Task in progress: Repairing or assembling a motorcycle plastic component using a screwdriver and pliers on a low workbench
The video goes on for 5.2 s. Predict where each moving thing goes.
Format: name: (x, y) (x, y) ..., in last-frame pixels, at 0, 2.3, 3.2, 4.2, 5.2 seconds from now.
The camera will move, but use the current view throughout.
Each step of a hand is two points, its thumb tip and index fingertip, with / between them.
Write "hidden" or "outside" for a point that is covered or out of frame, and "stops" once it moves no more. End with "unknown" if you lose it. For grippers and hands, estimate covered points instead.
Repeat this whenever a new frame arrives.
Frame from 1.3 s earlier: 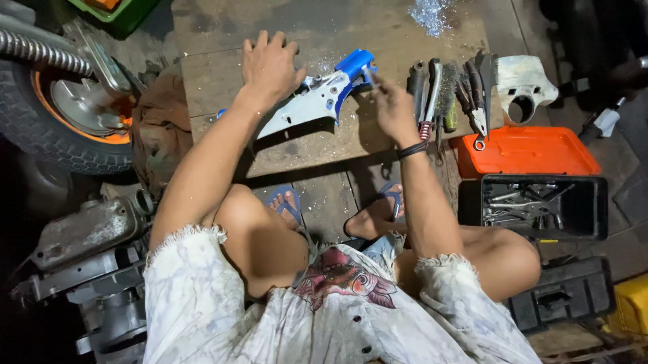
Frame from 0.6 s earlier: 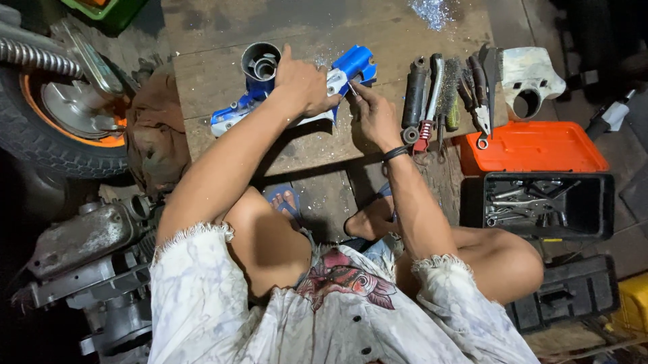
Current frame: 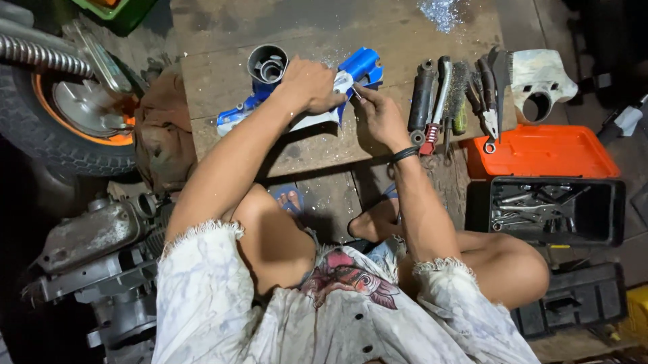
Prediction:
thin metal rod file: (357, 93) (374, 158) (354, 112) (361, 110) (373, 147)
right hand: (363, 99)/(355, 85) (380, 104)/(372, 87) (350, 113)/(348, 100) (353, 119)/(354, 96) (391, 93)/(396, 71)

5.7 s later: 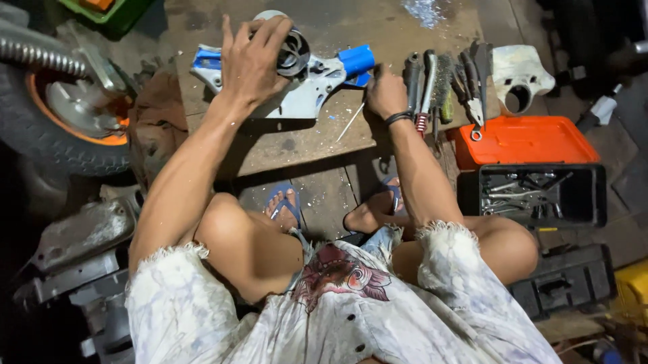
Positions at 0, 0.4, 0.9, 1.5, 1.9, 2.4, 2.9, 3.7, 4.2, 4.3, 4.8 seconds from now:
blue and white motorcycle handlebar housing: (287, 81) (294, 73) (317, 70) (316, 80) stops
small dark scraper blade: hidden hidden hidden (472, 69) (381, 71) (374, 74) (373, 78) (351, 73) (371, 72) stops
left hand: (293, 80)/(289, 21) (292, 75)/(304, 18) (313, 67)/(337, 19) (314, 75)/(313, 26) (306, 75)/(300, 31) (301, 73)/(299, 32) (303, 76)/(299, 32) (304, 79)/(299, 31) (306, 76)/(297, 30) (306, 77)/(298, 32) (304, 81)/(300, 35)
right hand: (372, 78)/(377, 73) (413, 64)/(414, 63) (483, 79)/(483, 78) (478, 78)/(480, 82) (389, 67)/(389, 62) (367, 71)/(382, 71) (379, 70)/(380, 74) (357, 71)/(367, 71) (369, 75)/(373, 60) (365, 76)/(372, 68) (366, 80)/(374, 82)

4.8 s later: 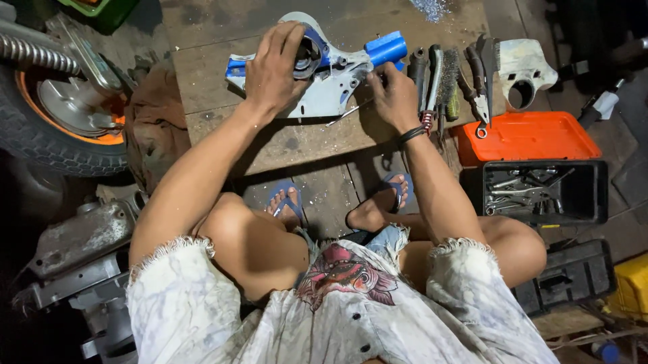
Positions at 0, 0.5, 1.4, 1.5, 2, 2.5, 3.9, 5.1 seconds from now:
small dark scraper blade: (375, 70) (375, 67) (375, 63) (374, 62) (367, 66) (359, 70) (359, 72) (366, 66)
right hand: (370, 75)/(378, 77) (383, 61)/(382, 63) (381, 59)/(384, 72) (378, 59)/(379, 65) (368, 75)/(374, 80) (361, 62)/(372, 73) (371, 56)/(381, 62) (374, 57)/(384, 66)

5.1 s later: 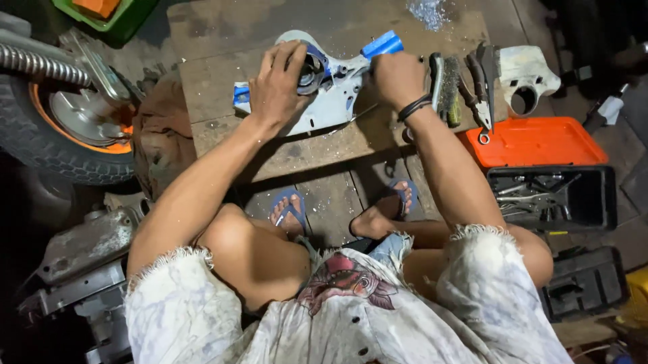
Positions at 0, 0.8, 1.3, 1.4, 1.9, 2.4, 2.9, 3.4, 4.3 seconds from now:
small dark scraper blade: (367, 74) (360, 73) (372, 70) (365, 77) (369, 70) (366, 77) (362, 85) (364, 86) (367, 88)
right hand: (374, 65)/(384, 74) (383, 66)/(384, 73) (364, 72)/(373, 74) (364, 71)/(377, 71) (361, 73)/(370, 74) (370, 78)/(375, 79) (365, 86)/(372, 85) (369, 79)/(377, 83) (362, 82)/(370, 89)

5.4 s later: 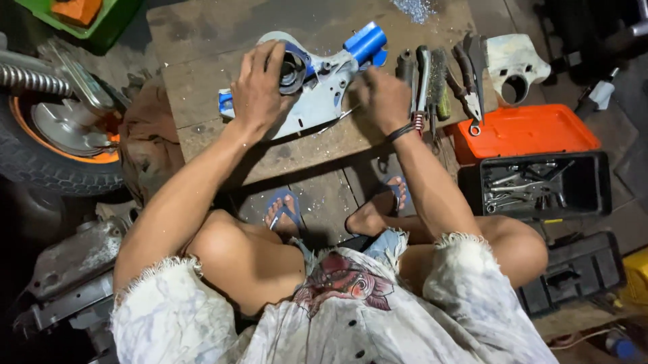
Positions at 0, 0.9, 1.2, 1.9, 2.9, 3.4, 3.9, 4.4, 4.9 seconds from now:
small dark scraper blade: (353, 83) hidden hidden (358, 96) (347, 95) (342, 102) (345, 84) (345, 71) (349, 92)
right hand: (361, 77)/(370, 83) (363, 79)/(366, 77) (366, 79)/(369, 80) (366, 92)/(364, 82) (350, 95)/(356, 95) (354, 94)/(359, 95) (352, 93)/(361, 92) (346, 83)/(356, 83) (347, 87)/(353, 82)

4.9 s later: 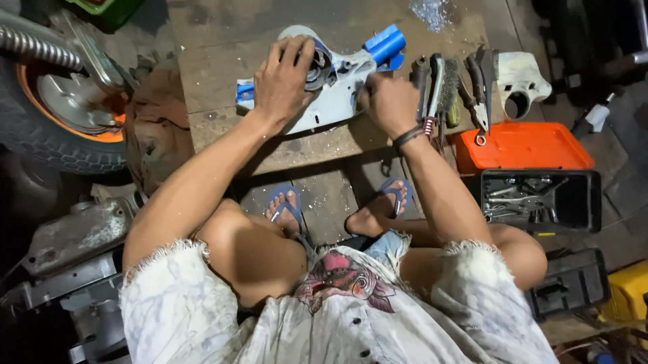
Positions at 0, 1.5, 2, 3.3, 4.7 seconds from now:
blue and white motorcycle handlebar housing: (318, 84) (318, 80) (317, 81) (316, 78) (334, 93)
thin metal rod file: (373, 111) (373, 111) (373, 111) (369, 128) (488, 97)
small dark scraper blade: (362, 89) (357, 86) (452, 67) hidden hidden
left hand: (319, 83)/(310, 39) (312, 83)/(308, 40) (313, 89)/(305, 35) (313, 82)/(302, 31) (343, 90)/(341, 54)
right hand: (361, 83)/(367, 79) (367, 88)/(371, 88) (443, 74)/(454, 75) (382, 112)/(377, 100) (414, 86)/(409, 85)

